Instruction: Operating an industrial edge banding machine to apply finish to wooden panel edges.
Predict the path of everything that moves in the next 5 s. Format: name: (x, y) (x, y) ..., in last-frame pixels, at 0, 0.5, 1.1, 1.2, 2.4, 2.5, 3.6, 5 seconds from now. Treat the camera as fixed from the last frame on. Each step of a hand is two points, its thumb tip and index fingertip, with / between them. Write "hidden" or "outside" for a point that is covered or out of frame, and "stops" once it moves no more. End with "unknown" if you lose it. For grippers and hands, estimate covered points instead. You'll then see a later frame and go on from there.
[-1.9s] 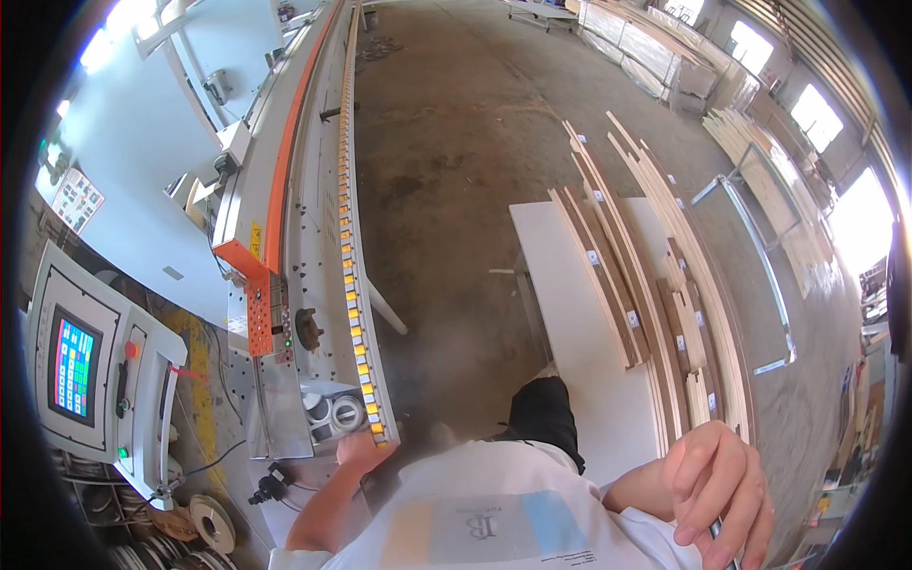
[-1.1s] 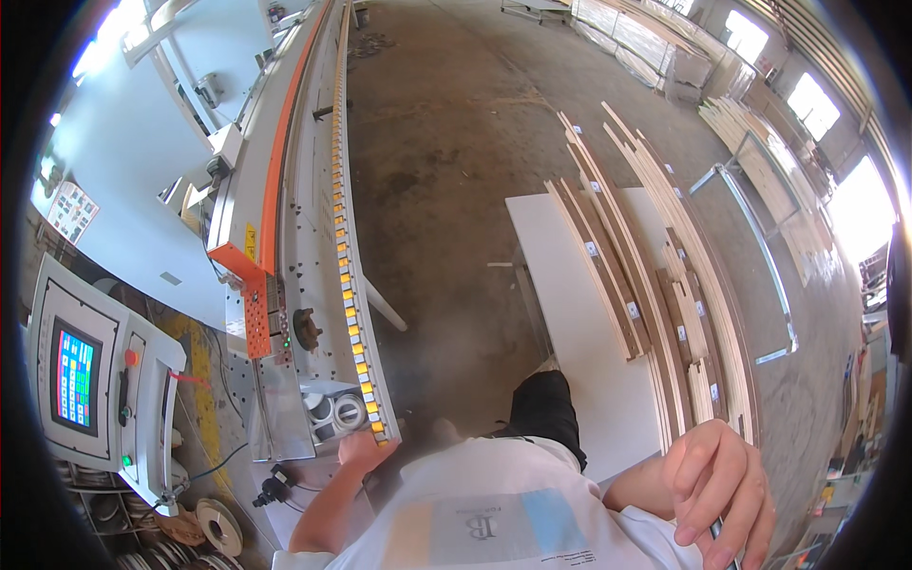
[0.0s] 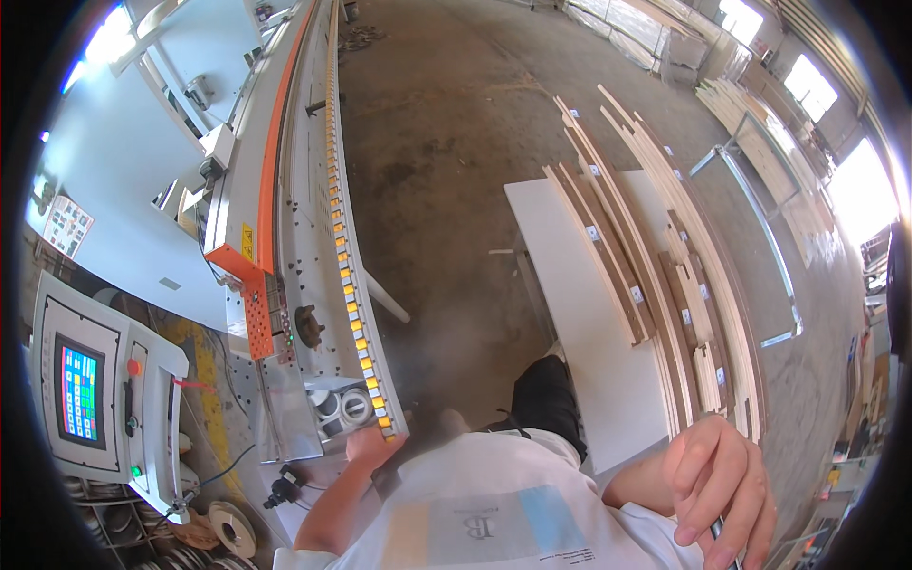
left hand: (405, 433)/(381, 439) (407, 437)/(385, 437) (413, 437)/(390, 441) (414, 437)/(390, 442) (365, 432)/(361, 442) (365, 430)/(361, 440) (363, 442)/(359, 451) (355, 434)/(358, 440)
right hand: (705, 568)/(742, 569) outside (745, 530)/(800, 542) (749, 500)/(820, 507) (685, 261)/(700, 242) (690, 264)/(704, 246) (637, 217)/(641, 221) (787, 323)/(797, 330)

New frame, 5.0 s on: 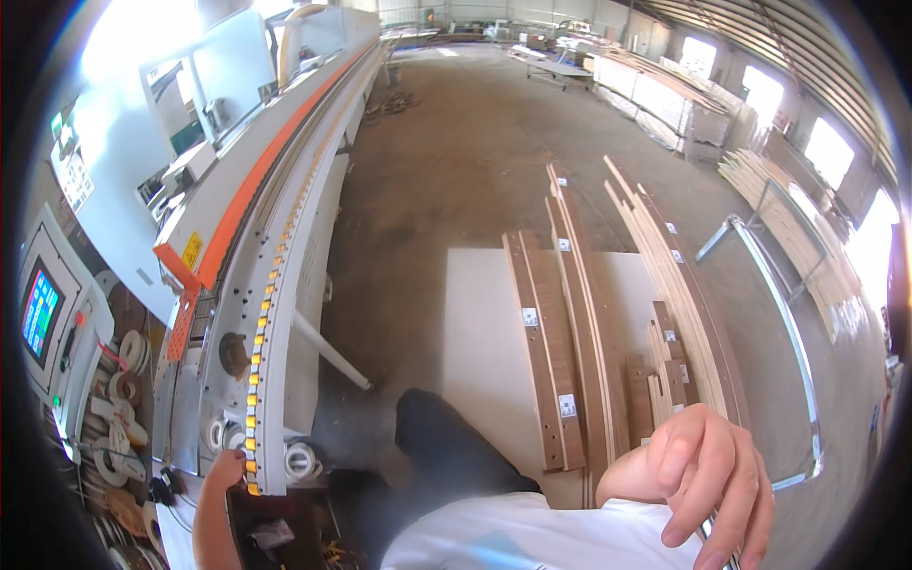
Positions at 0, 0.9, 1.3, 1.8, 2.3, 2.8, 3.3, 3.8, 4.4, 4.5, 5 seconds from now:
left hand: (247, 459)/(251, 465) (226, 444)/(227, 454) (227, 450)/(223, 457) stops
right hand: (720, 547)/(732, 566) (707, 561)/outside (708, 531)/(713, 557) (716, 535)/(727, 551) (707, 515)/(708, 542) (671, 559)/outside (644, 555)/outside (654, 556)/outside (666, 546)/(689, 557) (670, 543)/(693, 553) (674, 544)/(683, 557)

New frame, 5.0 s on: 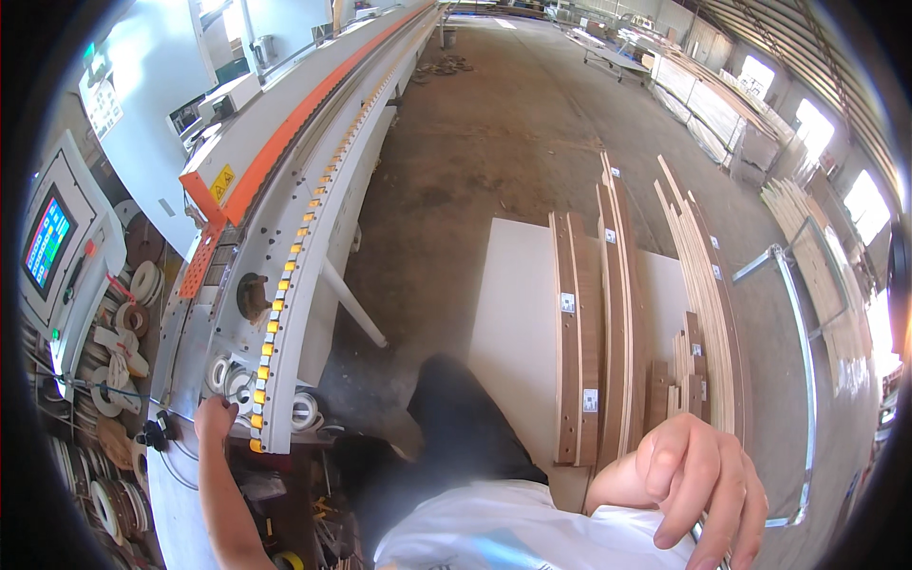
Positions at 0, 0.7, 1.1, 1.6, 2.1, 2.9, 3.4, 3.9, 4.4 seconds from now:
left hand: (233, 405)/(227, 405) (223, 394)/(218, 396) (269, 458)/(271, 456) (348, 469)/(343, 463) (377, 488)/(376, 488) (396, 472)/(390, 468) (405, 461)/(402, 462) (414, 477)/(415, 471) (416, 462)/(413, 456)
right hand: (730, 562)/outside (674, 538)/(692, 544) (629, 515)/(655, 510) (669, 494)/(691, 486) (687, 510)/(708, 508) (634, 500)/(663, 499) (632, 501)/(658, 502) (628, 481)/(642, 475) (663, 509)/(688, 507)

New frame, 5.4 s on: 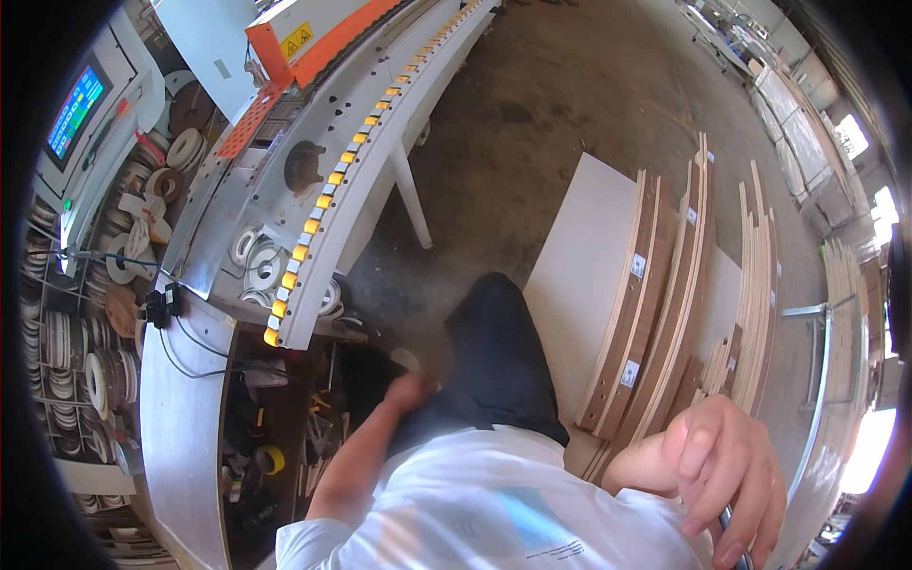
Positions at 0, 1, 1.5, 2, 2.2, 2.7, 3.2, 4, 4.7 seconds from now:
right hand: (726, 554)/(753, 569) outside outside outside outside outside (750, 565)/outside (734, 568)/outside outside

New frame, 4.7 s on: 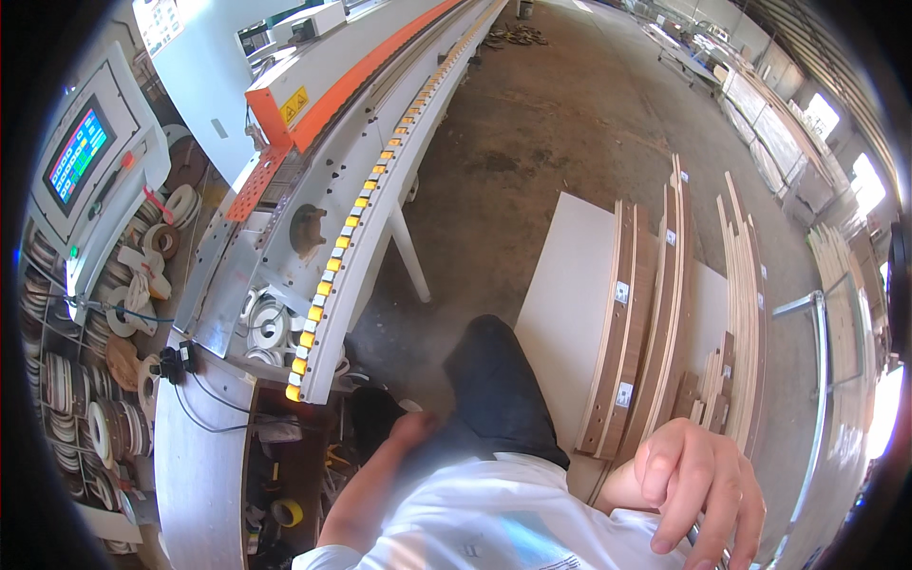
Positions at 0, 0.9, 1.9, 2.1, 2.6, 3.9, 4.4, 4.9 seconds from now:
right hand: (708, 562)/outside (712, 527)/(736, 534) (713, 547)/(728, 558) (702, 557)/(737, 566) (702, 540)/(726, 549) (712, 537)/(734, 552) (696, 543)/(729, 558) (692, 550)/(730, 560)

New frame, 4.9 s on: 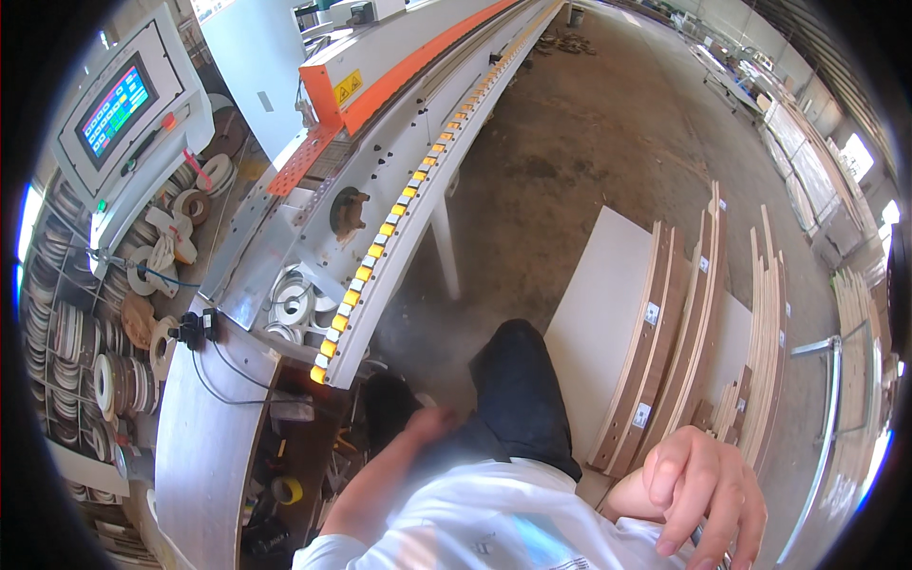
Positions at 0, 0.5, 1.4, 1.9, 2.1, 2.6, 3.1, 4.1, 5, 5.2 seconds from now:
right hand: (704, 567)/outside (723, 561)/outside (721, 547)/(743, 561) (719, 550)/(739, 565) (713, 558)/outside outside outside outside (719, 569)/outside (720, 569)/outside

